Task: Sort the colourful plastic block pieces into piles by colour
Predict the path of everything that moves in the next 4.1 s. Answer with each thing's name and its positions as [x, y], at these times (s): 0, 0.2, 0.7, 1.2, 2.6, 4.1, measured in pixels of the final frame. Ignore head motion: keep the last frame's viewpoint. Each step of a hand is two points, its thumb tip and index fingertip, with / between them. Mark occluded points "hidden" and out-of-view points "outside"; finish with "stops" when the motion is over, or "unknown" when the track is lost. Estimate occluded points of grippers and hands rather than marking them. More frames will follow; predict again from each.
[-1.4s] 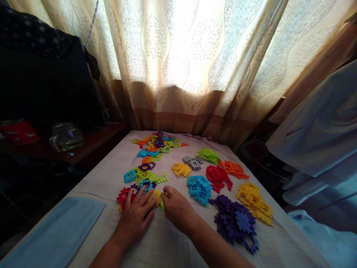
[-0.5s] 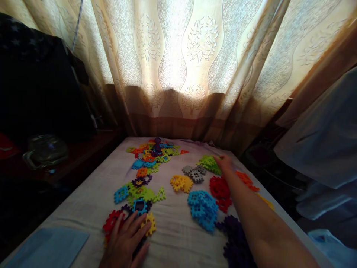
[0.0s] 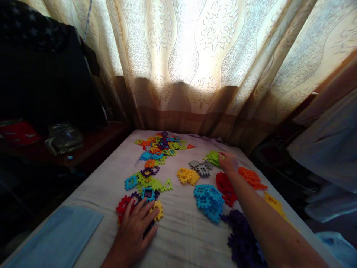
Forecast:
lime green triangular piece: [167, 185] [167, 185] [167, 187] [168, 189] [211, 154] hidden
left hand: [153, 225]/[160, 210] [152, 225]/[159, 210] [153, 224]/[159, 209] [153, 224]/[159, 209] [152, 224]/[159, 209] [156, 209]/[160, 205]
right hand: [219, 155]/[217, 154] [191, 168]/[188, 167] [169, 190]/[165, 184] [171, 194]/[168, 186] [211, 156]/[211, 153] [175, 213]/[168, 210]

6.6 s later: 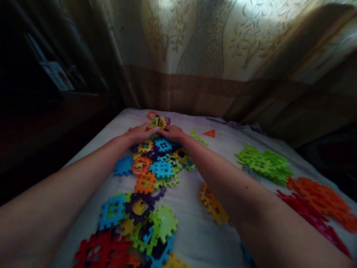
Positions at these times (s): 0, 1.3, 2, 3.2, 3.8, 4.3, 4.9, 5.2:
bunch of mixed-colour block pieces: [158, 145] [155, 166] [133, 189] [128, 182] stops
left hand: [158, 130]/[152, 125] [162, 140]/[158, 141] outside/[132, 203] outside outside outside outside outside
right hand: [155, 132]/[160, 134] [152, 150]/[157, 143] [166, 167]/[172, 161] outside outside outside/[205, 252] outside/[199, 263] outside

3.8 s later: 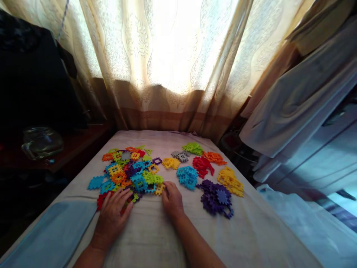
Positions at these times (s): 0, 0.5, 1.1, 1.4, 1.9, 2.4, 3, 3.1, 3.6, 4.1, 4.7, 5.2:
lime green block piece: [157, 180] [157, 180] [156, 180] [162, 178] [180, 142] [184, 146] hidden hidden hidden hidden hidden hidden
lime green square piece: hidden hidden hidden hidden [155, 178] [155, 178] [155, 178] [155, 178] [157, 179] [159, 168] [185, 144] hidden
left hand: [131, 204]/[132, 194] [134, 203]/[135, 194] [134, 202]/[138, 195] [142, 197]/[145, 189] [142, 195]/[146, 185] stops
right hand: [165, 192]/[160, 184] [163, 187]/[162, 177] [163, 185]/[160, 181] [168, 182]/[164, 181] [184, 144]/[182, 146] [187, 146]/[186, 147] [169, 165]/[166, 165] [168, 170]/[165, 171] [164, 183]/[158, 178] [164, 175]/[160, 174] [188, 143]/[187, 143] [177, 149]/[175, 150]

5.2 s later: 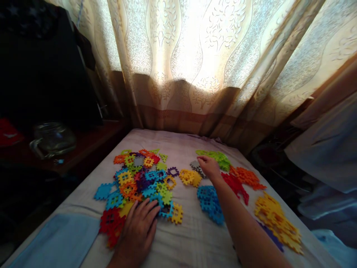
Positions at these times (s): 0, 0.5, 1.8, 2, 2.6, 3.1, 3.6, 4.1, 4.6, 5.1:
lime green toothed piece: [166, 197] [166, 197] [212, 155] hidden hidden hidden hidden hidden hidden hidden
blue open square frame piece: [166, 210] [166, 210] [166, 210] [166, 210] [167, 210] [175, 208] [212, 202] hidden hidden hidden
blue square lattice piece: hidden hidden hidden hidden hidden [157, 202] [158, 207] [163, 211] [171, 218] [218, 202]
left hand: [153, 220]/[161, 205] [154, 219]/[161, 204] [153, 218]/[161, 205] [152, 218]/[160, 205] [152, 219]/[158, 204] [153, 218]/[158, 204] [154, 217]/[158, 210] [157, 221]/[163, 216] [162, 227]/[170, 218] [160, 227]/[169, 214]
right hand: [199, 160]/[196, 159] [168, 204]/[168, 192] [215, 156]/[213, 153] [206, 164]/[203, 161] [168, 220]/[168, 201] [177, 216]/[177, 201] [209, 212]/[206, 202] [178, 228]/[175, 210] [175, 228]/[174, 212] [219, 201]/[220, 194]

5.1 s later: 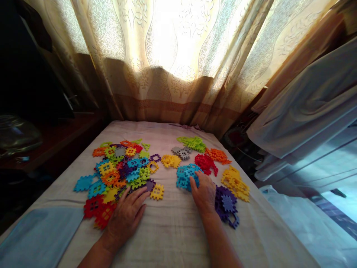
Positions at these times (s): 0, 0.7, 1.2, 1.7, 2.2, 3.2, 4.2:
left hand: [143, 205]/[150, 193] [142, 204]/[149, 193] [142, 204]/[149, 193] [142, 204]/[150, 193] [139, 204]/[146, 199] [143, 211]/[150, 208] [132, 170]/[135, 167]
right hand: [193, 176]/[195, 172] [182, 173]/[186, 168] [187, 172]/[192, 166] [192, 165]/[194, 161] [180, 182]/[176, 179] [176, 218]/[168, 214] [186, 214]/[180, 209]

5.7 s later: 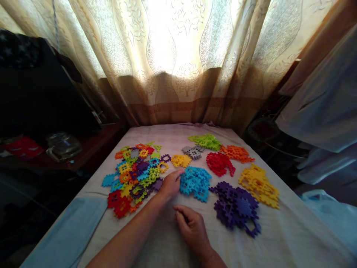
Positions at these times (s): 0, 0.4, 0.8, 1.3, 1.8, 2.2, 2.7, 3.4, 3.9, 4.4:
blue toothed block piece: [143, 175] [144, 173] [144, 172] [176, 172] [194, 175] hidden hidden hidden hidden hidden
light blue square piece: hidden hidden hidden hidden [145, 174] [144, 173] [143, 172] [173, 171] [197, 174] hidden
left hand: [179, 177]/[185, 172] [148, 167]/[151, 167] [145, 173]/[145, 171] [171, 177]/[173, 174] [190, 182]/[192, 177] [158, 175]/[160, 173] [145, 177]/[143, 173] [175, 176]/[174, 163] [198, 180]/[199, 165] [162, 166]/[163, 161]
right hand: [179, 211]/[171, 209] [178, 212]/[171, 208] [177, 213]/[171, 209] [179, 211]/[172, 207] [184, 206]/[178, 202] stops

